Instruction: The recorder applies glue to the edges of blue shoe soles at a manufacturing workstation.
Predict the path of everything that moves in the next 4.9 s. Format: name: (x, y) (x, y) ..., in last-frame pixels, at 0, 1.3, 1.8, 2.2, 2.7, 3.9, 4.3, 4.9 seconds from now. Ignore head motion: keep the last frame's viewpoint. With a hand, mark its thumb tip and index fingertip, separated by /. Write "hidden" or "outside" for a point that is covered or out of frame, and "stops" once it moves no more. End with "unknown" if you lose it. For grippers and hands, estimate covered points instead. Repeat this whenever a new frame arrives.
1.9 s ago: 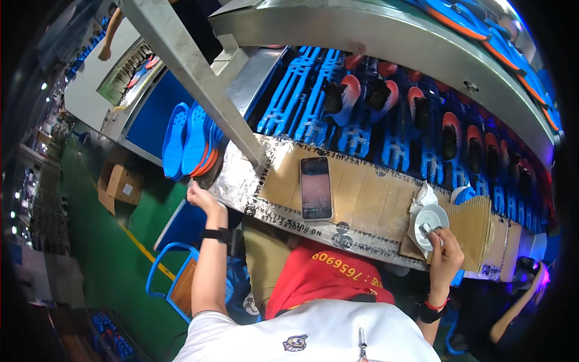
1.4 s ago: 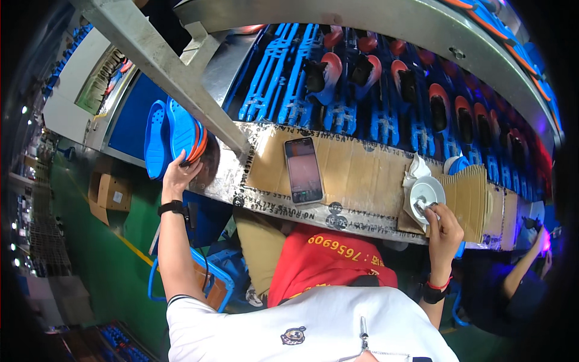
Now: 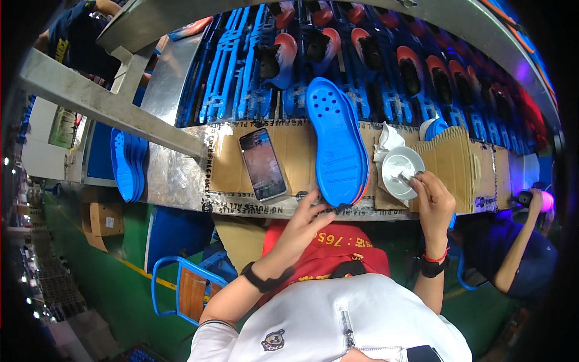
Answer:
small metal glue brush: (405, 180) (402, 177) (402, 178) (392, 195) (379, 196) (424, 183) (435, 180) (408, 182)
blue shoe sole: (337, 142) (314, 141) (324, 127) (347, 105) (361, 107) (426, 6) outside outside
left hand: (327, 214)/(322, 191) (326, 196)/(317, 167) (344, 188)/(330, 155) (359, 184)/(341, 148) (360, 188)/(343, 153) (460, 64)/(408, 24) unknown
right hand: (417, 182)/(422, 178) (408, 181)/(411, 178) (407, 182)/(411, 179) (405, 196)/(410, 191) (390, 200)/(396, 195) (433, 191)/(438, 189) (443, 190)/(448, 188) (413, 192)/(418, 189)

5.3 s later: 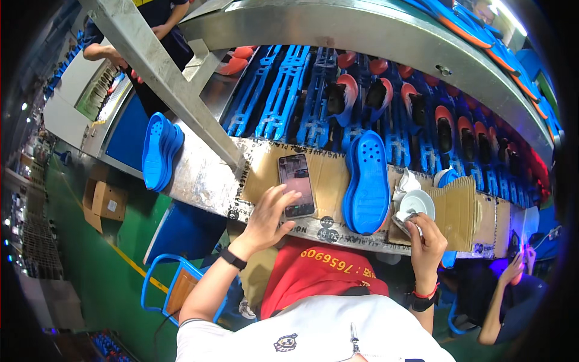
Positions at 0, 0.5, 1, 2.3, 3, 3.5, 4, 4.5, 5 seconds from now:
blue shoe sole: (157, 151) (157, 151) (156, 146) (252, 175) (258, 174) (279, 169) (343, 166) (371, 153) (377, 151)
left hand: (291, 218)/(290, 191) (149, 167)/(137, 178) (151, 167)/(153, 173) (251, 211)/(227, 195) (232, 190)/(225, 194) (278, 212)/(262, 182) (353, 220)/(341, 192) (374, 214)/(363, 186) (376, 215)/(369, 196)
right hand: (410, 225)/(416, 220) (416, 228)/(422, 224) (421, 231)/(426, 228) (426, 223)/(430, 220) (425, 218)/(428, 216) (422, 216)/(425, 215) (418, 218)/(422, 216) (424, 222)/(427, 219) (424, 224)/(428, 221)

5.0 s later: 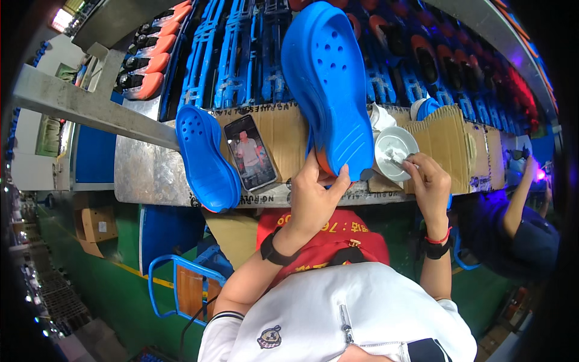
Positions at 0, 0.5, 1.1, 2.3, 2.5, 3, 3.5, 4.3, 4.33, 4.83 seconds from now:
small metal glue brush: (398, 159) (398, 160) (401, 166) (377, 170) (399, 164) (422, 168) (406, 170) (396, 171) stops
blue shoe sole: (310, 140) (310, 140) (310, 140) (310, 140) (310, 140) (310, 140) (310, 140) (339, 127) (339, 128) (313, 106)
blue shoe sole: (331, 91) (347, 95) (342, 91) (350, 85) (351, 83) hidden hidden hidden hidden hidden
right hand: (409, 166)/(412, 161) (412, 164)/(417, 159) (413, 171)/(418, 166) (389, 176)/(394, 170) (409, 174)/(414, 167) (434, 176)/(440, 174) (418, 173)/(422, 169) (408, 174)/(413, 169) (408, 174)/(413, 169) (404, 176)/(409, 169)

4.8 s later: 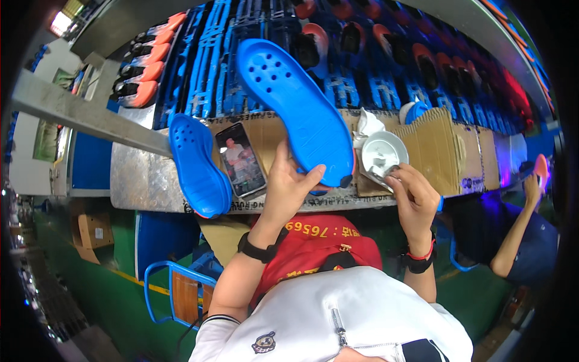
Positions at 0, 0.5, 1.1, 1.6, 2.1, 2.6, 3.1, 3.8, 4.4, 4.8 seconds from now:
small metal glue brush: (382, 176) (351, 184) (353, 182) (363, 174) (415, 176) (400, 172) (380, 172) (384, 177) (354, 189) (355, 188)
blue shoe sole: (300, 113) (319, 96) (343, 102) (346, 95) outside hidden hidden hidden hidden hidden
blue shoe sole: (197, 166) (197, 166) (197, 166) (197, 166) (197, 166) (197, 166) (199, 165) (305, 121) (341, 105) (345, 108)
left hand: (324, 166)/(305, 134) (325, 175)/(306, 143) (331, 178)/(314, 142) (337, 176)/(316, 139) (446, 13)/outside outside (191, 191)/(184, 188) (315, 182)/(301, 149) (330, 183)/(308, 149) (331, 184)/(309, 148)
right hand: (392, 180)/(397, 174) (363, 190)/(368, 183) (363, 188)/(368, 180) (376, 180)/(382, 173) (423, 180)/(428, 178) (413, 177)/(417, 174) (391, 177)/(396, 173) (390, 182)/(395, 176) (365, 195)/(372, 187) (367, 193)/(372, 186)

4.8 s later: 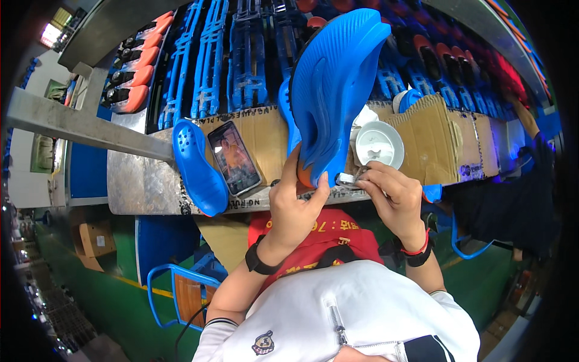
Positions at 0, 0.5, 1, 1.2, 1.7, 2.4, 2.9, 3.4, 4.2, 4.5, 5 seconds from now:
small metal glue brush: (349, 178) (374, 164) (397, 167) (389, 160) (386, 153) (380, 151) (379, 152) (380, 151) (376, 152) (373, 152) (378, 155)
blue shoe sole: (335, 98) (351, 88) hidden hidden hidden hidden hidden hidden hidden hidden hidden
blue shoe sole: (199, 167) (199, 167) (199, 167) (199, 167) (199, 167) (215, 136) (303, 120) (304, 120) (299, 123) (304, 120) (316, 101)
left hand: (324, 176)/(300, 141) (332, 169)/(306, 132) outside outside (197, 192)/(178, 185) (241, 184)/(233, 159) (318, 182)/(310, 158) (322, 184)/(312, 160) (318, 186)/(308, 162) (321, 183)/(312, 160) (331, 171)/(322, 147)
right hand: (362, 184)/(367, 176) (384, 170)/(388, 164) (409, 170)/(413, 166) (405, 164)/(409, 160) (397, 155)/(401, 152) (391, 151)/(395, 149) (389, 152)/(393, 150) (389, 152)/(392, 149) (384, 153)/(386, 151) (381, 154)/(383, 151) (387, 156)/(391, 153)

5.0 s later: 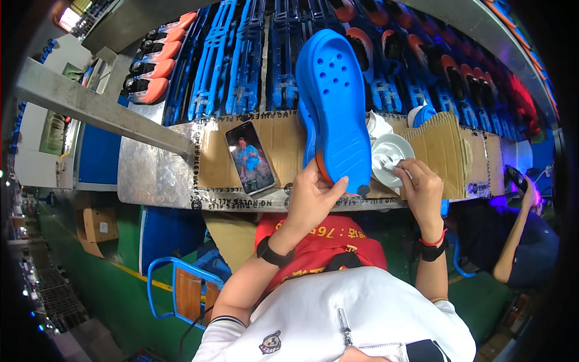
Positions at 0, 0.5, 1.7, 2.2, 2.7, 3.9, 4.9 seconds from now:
small metal glue brush: (391, 167) (399, 167) (371, 180) (372, 180) (406, 167) (394, 171) (361, 185)
blue shoe sole: (307, 136) (307, 136) (307, 136) (307, 136) hidden (325, 134) (318, 97)
blue shoe sole: (337, 110) (353, 100) (368, 102) (374, 110) (374, 12) hidden hidden
left hand: (345, 179)/(338, 156) (352, 173)/(343, 157) (348, 177)/(335, 151) (350, 179)/(339, 151) (351, 151)/(321, 110) (321, 169)/(313, 157) (332, 177)/(318, 151)
right hand: (400, 170)/(404, 167) (411, 169)/(414, 165) (383, 186)/(386, 180) (384, 184)/(387, 178) (418, 171)/(422, 168) (403, 174)/(408, 171) (373, 189)/(378, 183)

